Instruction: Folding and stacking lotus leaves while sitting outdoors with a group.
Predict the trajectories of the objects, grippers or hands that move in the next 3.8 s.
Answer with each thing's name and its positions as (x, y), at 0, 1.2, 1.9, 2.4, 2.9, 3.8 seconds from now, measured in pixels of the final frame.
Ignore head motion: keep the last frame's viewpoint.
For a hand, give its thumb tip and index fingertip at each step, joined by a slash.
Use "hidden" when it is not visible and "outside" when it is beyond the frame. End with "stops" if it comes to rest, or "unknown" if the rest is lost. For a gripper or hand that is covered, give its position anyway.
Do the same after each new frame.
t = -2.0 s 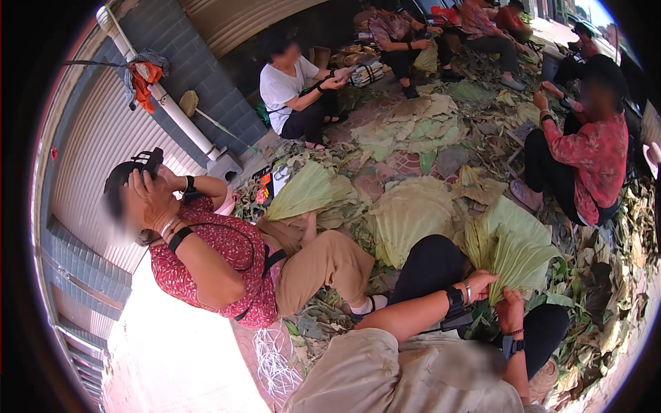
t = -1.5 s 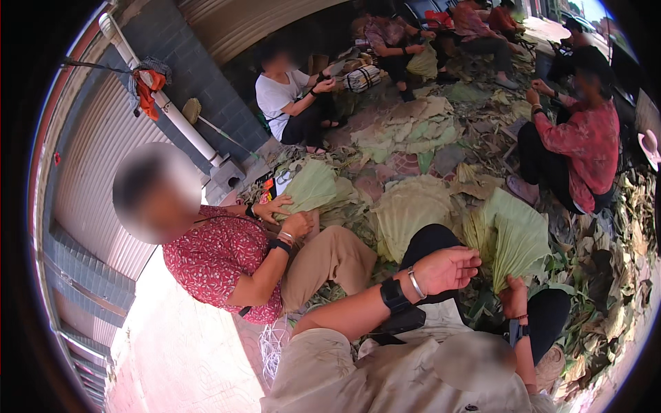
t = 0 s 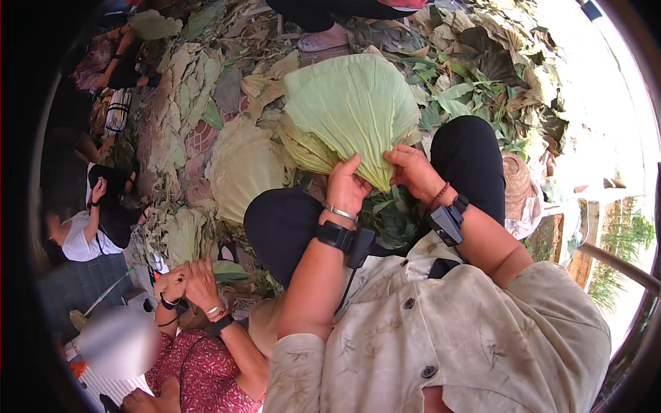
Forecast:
left hand: (358, 153)/(361, 151) (371, 161)/(378, 161) (373, 162)/(378, 162) (373, 163)/(374, 165) (375, 165)/(379, 169) (374, 173)/(378, 176)

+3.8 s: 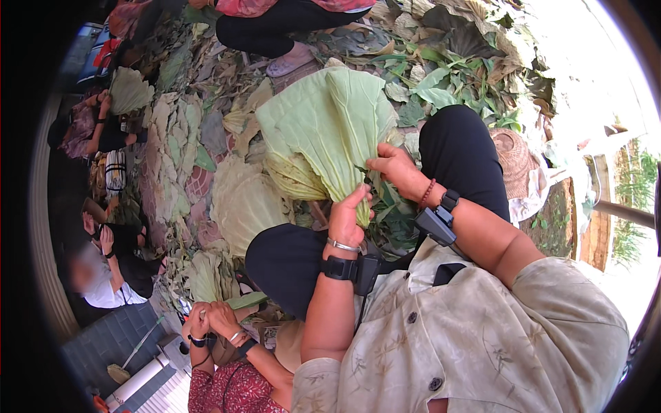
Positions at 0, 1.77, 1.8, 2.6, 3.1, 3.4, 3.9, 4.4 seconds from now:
pale green lotus leaf: (333, 130) (167, 216) (167, 203) (322, 129) (324, 126) (323, 130) (322, 138) (292, 144)
torn green lotus leaf section: hidden (405, 101) (410, 103) (418, 112) stops
left hand: (362, 185)/(367, 187) (245, 255)/(242, 251) (250, 247)/(248, 242) (331, 168)/(332, 153) (346, 169)/(344, 157) (342, 168)/(343, 159) (324, 163)/(332, 162) (294, 168)/(298, 165)
right hand: (369, 160)/(373, 160) (381, 151)/(382, 143) (384, 157)/(384, 149) (353, 160)/(353, 159) (352, 171)/(356, 171) (350, 178)/(355, 176) (340, 199)/(343, 193) (358, 161)/(360, 162)

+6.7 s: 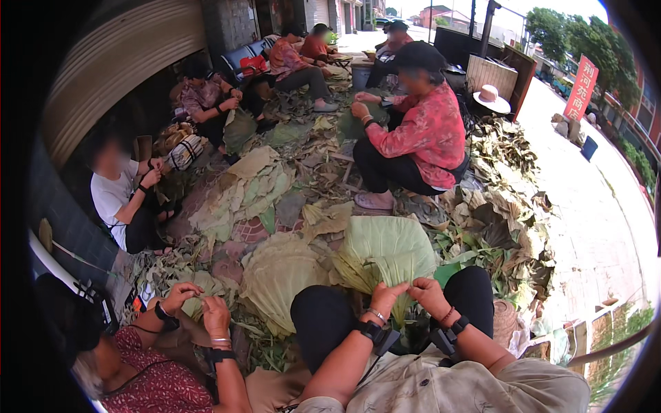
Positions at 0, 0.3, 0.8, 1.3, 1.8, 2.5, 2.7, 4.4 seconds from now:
pale green lotus leaf: (396, 268) (396, 269) (396, 270) (396, 271) (396, 268) (396, 272) (395, 271) (376, 269)
left hand: (407, 284)/(407, 279) (408, 285)/(408, 279) (405, 285)/(405, 281) (407, 285)/(402, 288) (404, 282)/(405, 282) (403, 280)/(405, 279) (401, 280)/(403, 277) (388, 266)/(391, 269)

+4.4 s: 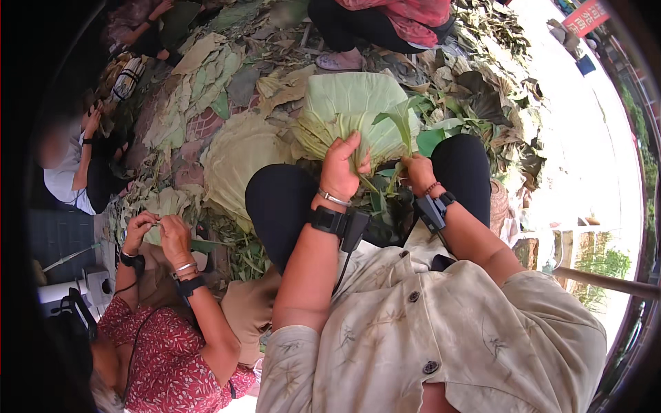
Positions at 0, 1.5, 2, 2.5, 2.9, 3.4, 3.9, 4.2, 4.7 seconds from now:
pale green lotus leaf: (351, 134) (387, 139) (384, 135) (388, 133) (393, 134) (396, 134) (394, 134) (391, 139) (391, 141)
left hand: (366, 129)/(371, 134) (390, 150)/(387, 135) (389, 150)/(384, 135) (393, 151)/(391, 137) (382, 144)/(382, 133) (391, 148)/(389, 139) (391, 149)/(389, 136) (388, 149)/(387, 138) (388, 148)/(389, 145)
right hand: (409, 158)/(407, 161) (397, 151)/(393, 146) (399, 149)/(395, 146) (403, 143)/(396, 132) (405, 142)/(402, 131) (397, 150)/(396, 138) (396, 152)/(391, 143) (395, 153)/(390, 148) (407, 146)/(400, 140)

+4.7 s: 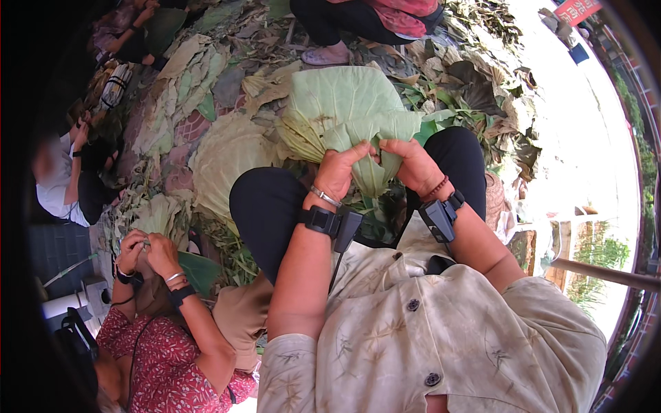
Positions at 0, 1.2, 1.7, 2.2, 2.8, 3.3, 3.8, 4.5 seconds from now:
pale green lotus leaf: (370, 136) (325, 147) (334, 149) (343, 153) (353, 132) (357, 132) stops
crumpled lotus leaf scrap: hidden (500, 104) (478, 95) hidden hidden hidden hidden hidden
left hand: (367, 144)/(368, 140) (305, 125)/(309, 124) (319, 127)/(320, 124) (319, 127)/(324, 124) (361, 144)/(362, 138) stops
right hand: (387, 140)/(380, 134) (490, 99)/(490, 97) (500, 107)/(495, 103) (373, 158)/(368, 146) (366, 156)/(366, 159) (369, 158)/(371, 156) (375, 151)/(377, 155) (370, 157)/(381, 160)

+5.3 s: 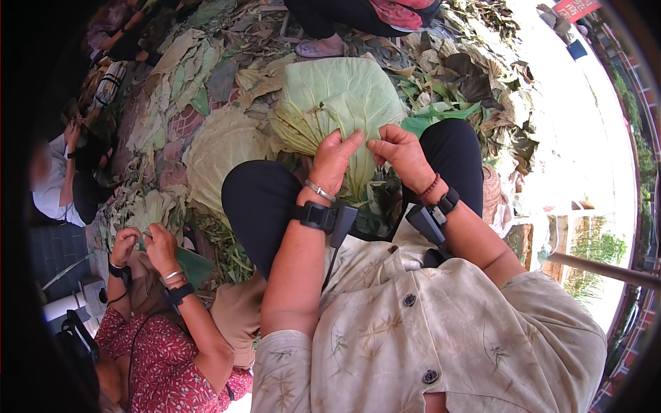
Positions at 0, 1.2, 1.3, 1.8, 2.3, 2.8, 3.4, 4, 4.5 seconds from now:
pale green lotus leaf: (351, 122) (353, 122) (353, 123) (351, 124) (352, 124) (351, 124) (337, 129) (351, 122) (345, 130)
left hand: (358, 134)/(364, 131) (362, 137)/(366, 132) (363, 139)/(366, 134) (357, 136)/(362, 131) (362, 141)/(364, 137) (359, 135)/(364, 135) (340, 125)/(344, 123) (362, 138)/(364, 137) (333, 116)/(342, 114)
right hand: (370, 143)/(373, 145) (371, 147)/(380, 152) (369, 147)/(379, 152) (364, 150)/(369, 147) (374, 151)/(370, 148) (370, 154)/(368, 150) (366, 164)/(362, 159) (380, 125)/(373, 128) (364, 156)/(361, 154)

